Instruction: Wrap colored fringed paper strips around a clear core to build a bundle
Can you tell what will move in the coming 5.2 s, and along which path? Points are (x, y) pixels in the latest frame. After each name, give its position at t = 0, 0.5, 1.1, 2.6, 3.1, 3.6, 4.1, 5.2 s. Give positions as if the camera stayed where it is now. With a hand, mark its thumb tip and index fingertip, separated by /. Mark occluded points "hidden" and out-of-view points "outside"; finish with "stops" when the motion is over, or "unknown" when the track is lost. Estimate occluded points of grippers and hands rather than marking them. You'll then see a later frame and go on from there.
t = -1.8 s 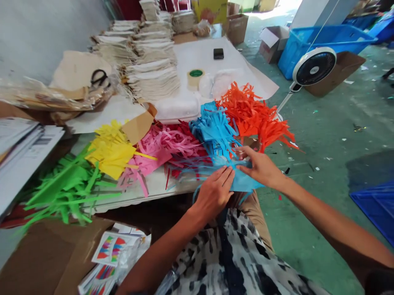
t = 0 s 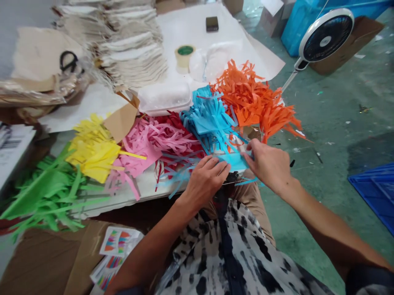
blue fringed paper strip: (234, 162) (227, 163) (234, 169) (230, 170) (233, 169) (225, 170) (230, 169) (232, 167)
left hand: (224, 174)/(232, 168) (207, 180)/(220, 176) (229, 186)/(235, 174) (217, 173)/(213, 176) (215, 170)/(211, 175) (213, 173)/(218, 165) (222, 178)/(222, 176) (223, 171)/(228, 167)
right hand: (245, 153)/(249, 149) (244, 180)/(235, 171) (247, 183)/(240, 174) (246, 170)/(250, 171) (250, 167)/(248, 162) (239, 181)/(233, 172) (246, 172)/(243, 170) (242, 167)/(236, 166)

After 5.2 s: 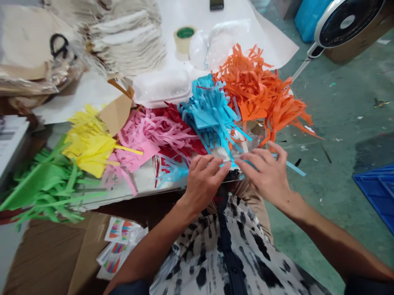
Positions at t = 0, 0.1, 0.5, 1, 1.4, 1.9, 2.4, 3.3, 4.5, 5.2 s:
blue fringed paper strip: (233, 165) (231, 165) (227, 166) (229, 164) (230, 163) (231, 163) (226, 166) (219, 198) (185, 211) (154, 200)
left hand: (223, 169)/(228, 165) (223, 172)/(231, 169) (209, 173)/(216, 172) (224, 165)/(222, 167) (222, 165)/(220, 167) (219, 166)/(226, 161) (224, 183)/(225, 167) (223, 200)/(226, 189) (193, 186)/(194, 187) (157, 174)/(163, 171)
right hand: (243, 165)/(236, 164) (244, 168)/(235, 168) (241, 168)/(238, 165) (238, 165)/(239, 162) (241, 161)/(244, 160) (243, 162)/(237, 161) (238, 174)/(228, 168) (241, 189)/(223, 191) (186, 176)/(191, 183) (176, 98)/(175, 92)

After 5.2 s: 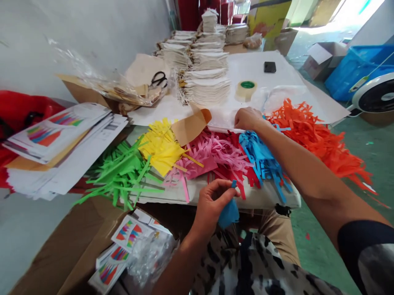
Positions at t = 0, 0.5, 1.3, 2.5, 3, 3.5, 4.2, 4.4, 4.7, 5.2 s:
blue fringed paper strip: (229, 211) (233, 218) (247, 243) (255, 248) (261, 246) (280, 248) outside (353, 149) stops
left hand: (237, 189)/(235, 188) (238, 195)/(238, 196) (268, 239)/(274, 243) (286, 253)/(279, 247) (288, 250)/(280, 237) (310, 254)/(302, 255) (300, 230)/(297, 238) (291, 215)/(288, 223) (255, 160)/(259, 159) (254, 152)/(255, 152)
right hand: (237, 128)/(236, 124) (240, 126)/(241, 126) (273, 234)/(276, 238) (287, 247)/(288, 249) (291, 248)/(291, 248) (313, 248)/(312, 252) outside (334, 172)/(328, 166) (281, 168)/(275, 163) (266, 156)/(266, 160)

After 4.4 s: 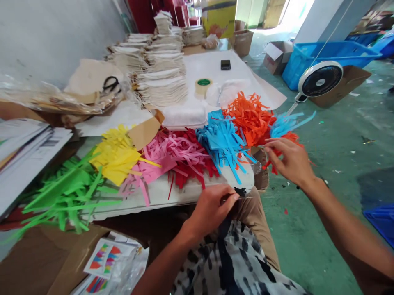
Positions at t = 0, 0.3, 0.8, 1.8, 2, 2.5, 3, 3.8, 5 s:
blue fringed paper strip: hidden hidden hidden hidden hidden (239, 127) (297, 165) (248, 263) (238, 188)
left hand: (236, 195)/(236, 203) (206, 152)/(211, 151) (206, 145)/(208, 144) (210, 144)/(214, 143) (211, 145)/(217, 142) (207, 151)/(215, 146) (245, 165)/(250, 150) (229, 236)/(219, 219) (233, 202)/(241, 191)
right hand: (268, 150)/(264, 146) (228, 155)/(225, 151) (216, 146)/(218, 150) (221, 140)/(219, 141) (222, 141)/(219, 141) (254, 115)/(255, 117) (309, 170)/(332, 169) (291, 252)/(293, 243) (220, 158)/(217, 153)

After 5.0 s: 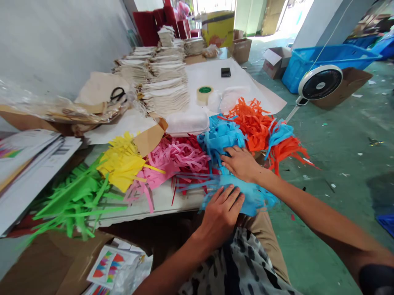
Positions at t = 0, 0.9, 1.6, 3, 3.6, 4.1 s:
blue fringed paper strip: (241, 193) (246, 189) (243, 191) (246, 191) (247, 191) (233, 194)
left hand: (237, 207)/(245, 196) (243, 200)/(249, 191) (232, 200)/(234, 200) (238, 198)/(246, 192) (245, 213)/(251, 201) (206, 195)/(204, 200)
right hand: (223, 163)/(220, 158) (255, 205)/(241, 189) (258, 194)/(259, 198) (252, 189)/(258, 191) (278, 208)/(262, 192) (259, 207)/(250, 202)

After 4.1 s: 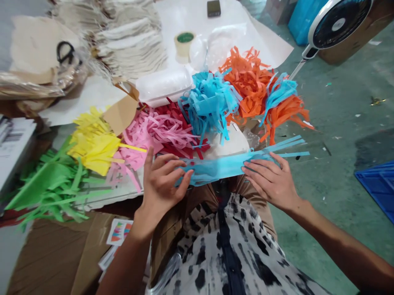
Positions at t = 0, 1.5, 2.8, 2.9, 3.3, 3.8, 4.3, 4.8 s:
blue fringed paper strip: (223, 167) (231, 163) (220, 164) (220, 163) (236, 160) (236, 160) (231, 159) (230, 159)
left hand: (192, 171)/(190, 177) (217, 167)/(214, 171) (196, 169)/(203, 172) (197, 169)/(204, 170) (228, 165)/(231, 166) (232, 163)/(230, 164) (219, 159)/(214, 163) (224, 160)/(228, 155)
right hand: (250, 177)/(241, 173) (248, 162)/(249, 164) (252, 172)/(239, 164) (250, 171)/(239, 164) (247, 162)/(242, 161) (246, 160)/(243, 159) (245, 155)/(248, 156) (243, 159)/(237, 158)

